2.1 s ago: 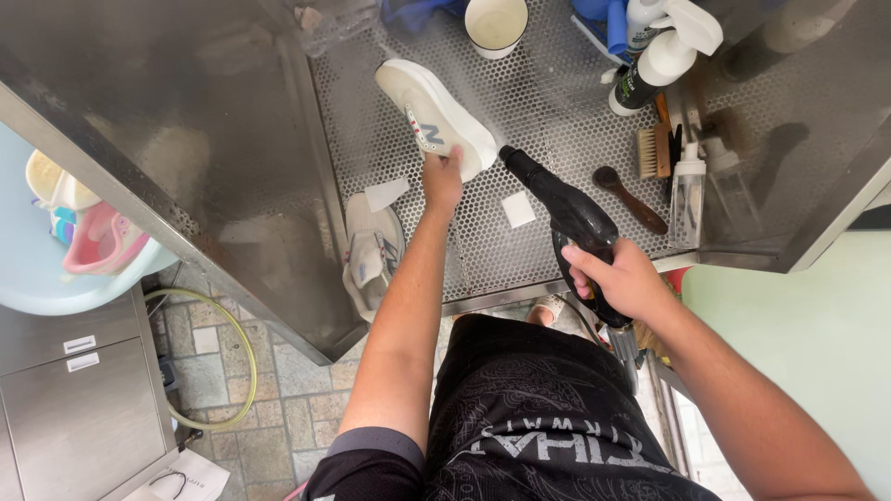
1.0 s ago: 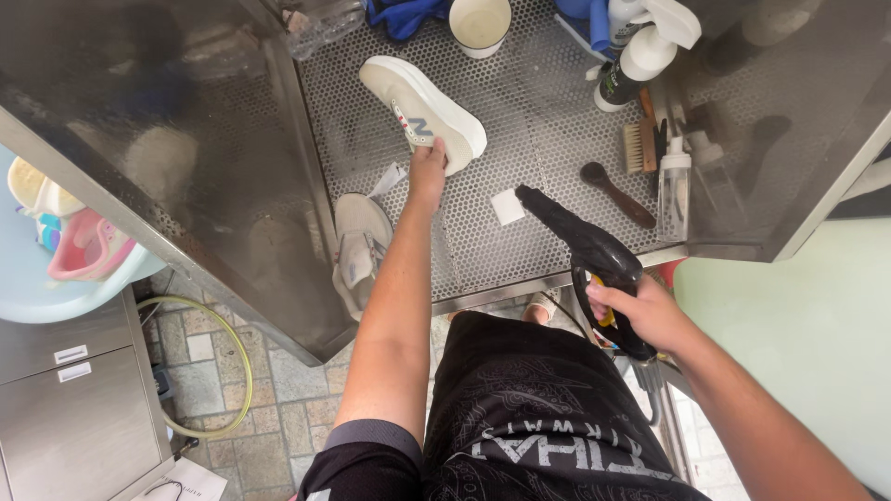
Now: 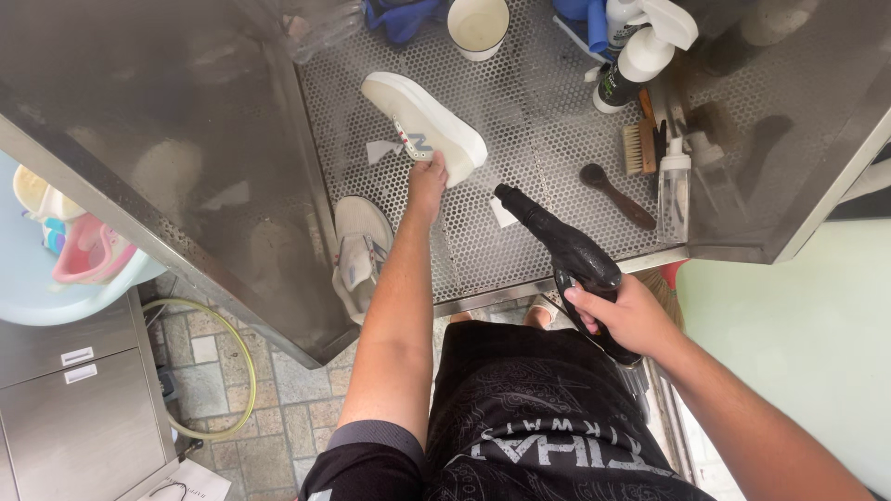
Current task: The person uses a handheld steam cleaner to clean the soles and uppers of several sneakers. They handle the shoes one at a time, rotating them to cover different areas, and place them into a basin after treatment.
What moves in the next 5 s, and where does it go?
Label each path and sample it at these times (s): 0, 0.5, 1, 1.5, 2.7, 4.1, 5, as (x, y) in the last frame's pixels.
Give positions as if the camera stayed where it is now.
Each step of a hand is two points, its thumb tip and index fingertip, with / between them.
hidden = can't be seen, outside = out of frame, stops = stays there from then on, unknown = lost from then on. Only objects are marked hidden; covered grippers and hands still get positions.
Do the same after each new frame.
white sneaker with grey N logo: (425, 125) (432, 131) (440, 132) (458, 146) (466, 147) (438, 139) (442, 139)
black steam spray gun with yellow trigger: (579, 259) (577, 253) (575, 246) (604, 253) (620, 246) (601, 248) (584, 234)
left hand: (439, 152)/(447, 149) (450, 169)/(450, 173) (463, 185)/(452, 156) (469, 186)/(453, 151) (455, 188)/(460, 144) (478, 188)/(475, 171) (483, 188)/(479, 170)
right hand: (571, 292)/(582, 304) (566, 287)/(580, 301) (563, 278)/(576, 290) (599, 300)/(597, 293) (611, 287)/(615, 292) (585, 292)/(595, 294) (568, 273)/(579, 276)

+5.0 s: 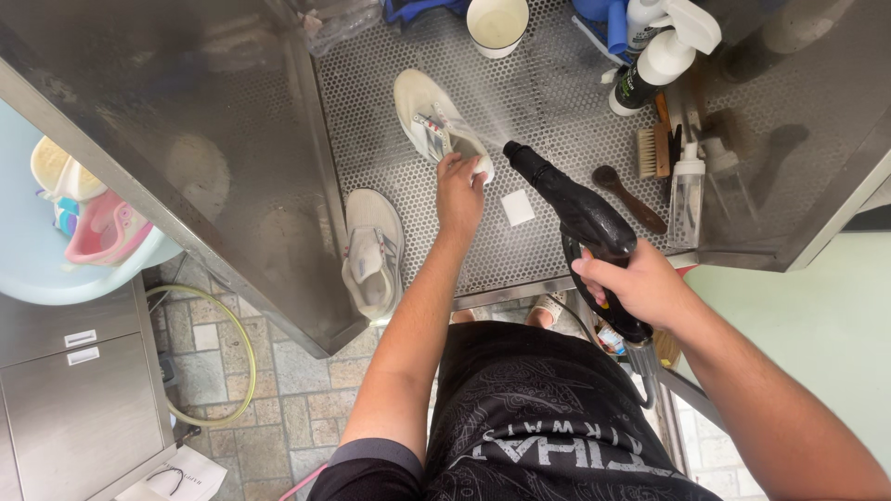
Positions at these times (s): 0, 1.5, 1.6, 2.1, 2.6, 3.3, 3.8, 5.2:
white sneaker with grey N logo: (440, 124) (433, 121) (434, 121) (439, 143) (436, 152) (435, 146) (438, 151) (440, 157)
black steam spray gun with yellow trigger: (593, 225) (588, 226) (588, 224) (594, 228) (626, 223) (603, 197) (601, 168) (575, 160)
left hand: (483, 175)/(479, 156) (485, 175)/(475, 150) (485, 176)/(472, 144) (479, 174)/(450, 179) (453, 166)/(440, 155) (453, 172)/(438, 133) (454, 178)/(441, 139) (456, 182)/(445, 143)
right hand: (576, 266)/(588, 269) (572, 268)/(585, 269) (571, 267)/(584, 268) (584, 268)/(584, 267) (619, 261)/(618, 268) (594, 235)/(602, 249) (592, 207)/(603, 222) (567, 195)/(580, 207)

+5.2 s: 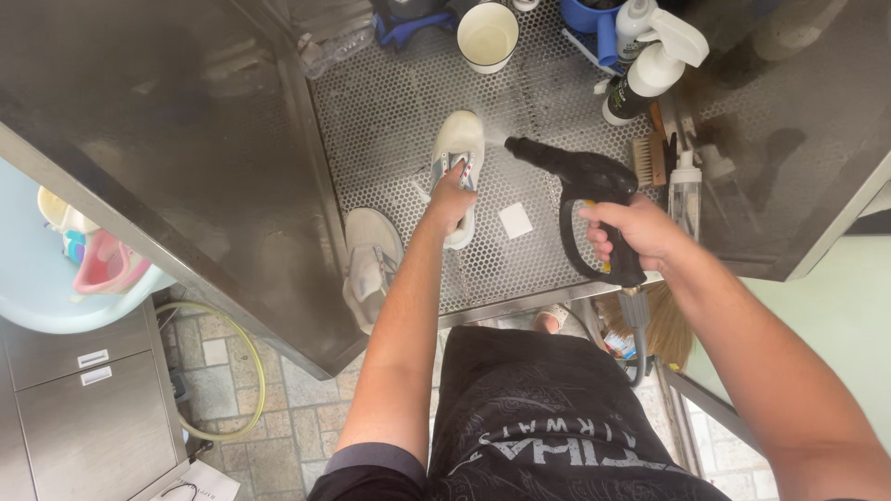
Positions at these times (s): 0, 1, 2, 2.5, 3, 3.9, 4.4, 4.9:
black steam spray gun with yellow trigger: (593, 178) (609, 205) (596, 213) (580, 172) (573, 164) (573, 167) (567, 182) (575, 209)
left hand: (473, 198)/(462, 160) (469, 188)/(465, 189) (460, 159)/(463, 158) (472, 166)/(468, 159) (474, 168)/(472, 159) (473, 164)/(466, 157) (468, 164)/(462, 155) (451, 146)/(457, 146)
right hand: (584, 212)/(597, 224) (598, 237)/(594, 240) (584, 249)/(593, 251) (565, 206)/(573, 209) (557, 199)/(568, 206) (560, 202)/(569, 208) (553, 214)/(564, 218) (562, 241)/(564, 241)

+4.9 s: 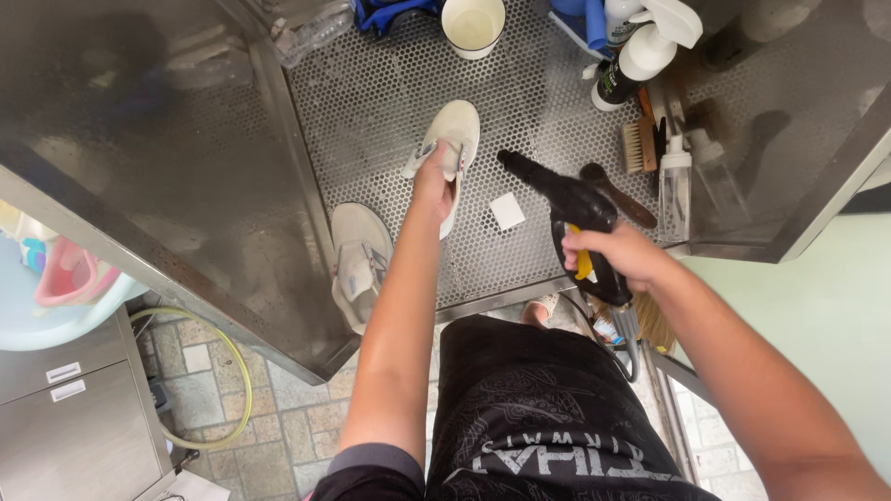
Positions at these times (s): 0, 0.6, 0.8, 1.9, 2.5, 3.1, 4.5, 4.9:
white sneaker with grey N logo: (448, 157) (426, 123) (442, 116) (449, 105) (449, 108) (417, 130) stops
black steam spray gun with yellow trigger: (579, 206) (597, 233) (597, 228) (587, 242) (620, 238) (611, 245) (566, 225) (556, 218)
left hand: (444, 144)/(450, 144) (442, 149)/(438, 141) (443, 162)/(450, 135) (439, 101)/(452, 95) (458, 117)/(441, 99) (432, 110)/(385, 109) (420, 139)/(405, 132) (423, 141)/(409, 134)
right hand: (567, 240)/(569, 239) (585, 269)/(586, 267) (583, 268)/(587, 265) (573, 279)/(583, 281) (605, 279)/(605, 275) (597, 280)/(600, 282) (562, 268)/(580, 279) (553, 261)/(573, 273)

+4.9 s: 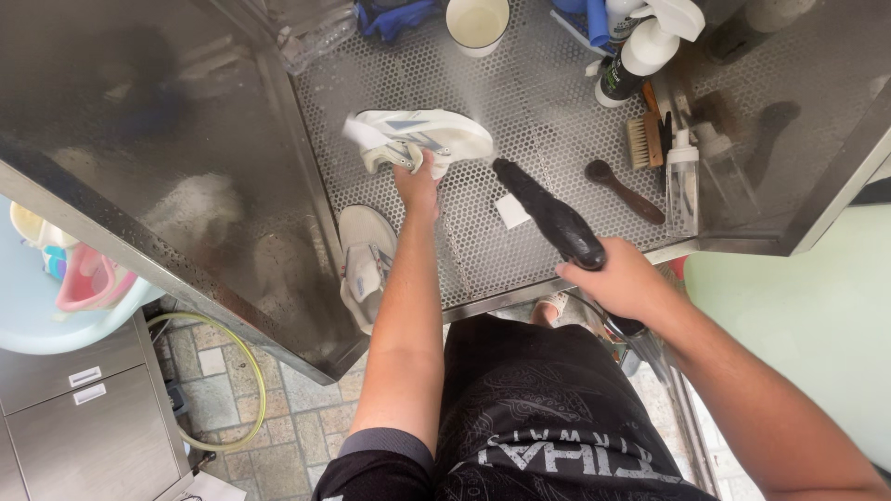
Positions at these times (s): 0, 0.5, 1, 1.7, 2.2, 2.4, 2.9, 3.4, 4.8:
black steam spray gun with yellow trigger: (564, 228) (588, 240) (602, 240) (579, 236) (571, 229) (583, 232) (564, 218) (559, 215) (640, 192)
left hand: (427, 152)/(414, 146) (416, 153)/(403, 140) (421, 144)/(401, 129) (426, 152)/(414, 141) (426, 152)/(417, 143) (425, 154)/(417, 144) (431, 155)/(422, 145) (439, 163)/(432, 153) (429, 151)/(423, 134)
right hand: (561, 271)/(583, 282) (578, 279)/(588, 282) (592, 282)/(607, 287) (570, 274)/(591, 289) (563, 270)/(584, 286) (574, 270)/(596, 284) (558, 259)/(578, 272) (550, 264)/(562, 262) (630, 236)/(636, 242)

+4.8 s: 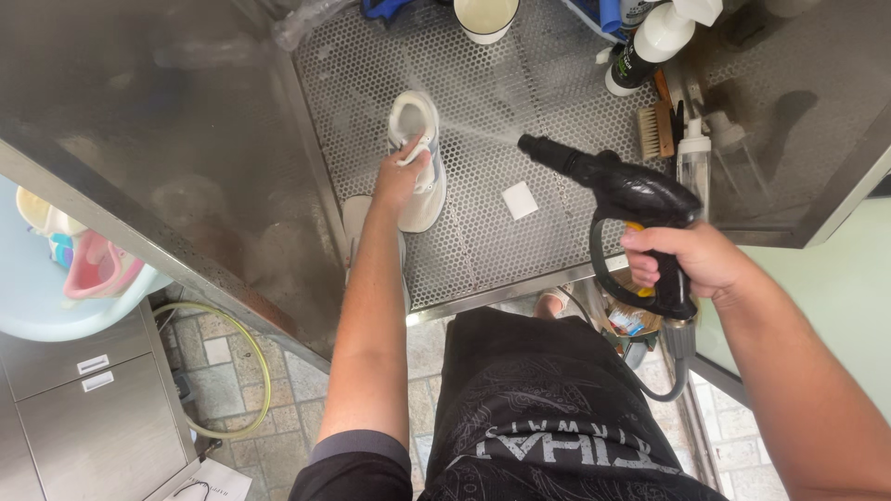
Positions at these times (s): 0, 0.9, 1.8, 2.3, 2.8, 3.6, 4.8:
white sneaker with grey N logo: (418, 160) (435, 154) (395, 142) (397, 144) (398, 147) (399, 149) (425, 149)
black steam spray gun with yellow trigger: (640, 195) (666, 209) (608, 237) (580, 235) (563, 228) (543, 213) (573, 198)
left hand: (430, 154)/(423, 137) (407, 147)/(407, 136) (425, 148)/(430, 132) (426, 151)/(431, 136) (426, 152)/(431, 137) (427, 152)/(425, 138) (445, 140)/(441, 125)
right hand: (630, 239)/(636, 245) (644, 257)/(639, 253) (596, 283)/(605, 279) (568, 274)/(578, 273) (551, 268)/(565, 272) (529, 249)/(549, 265) (558, 234)/(561, 238)

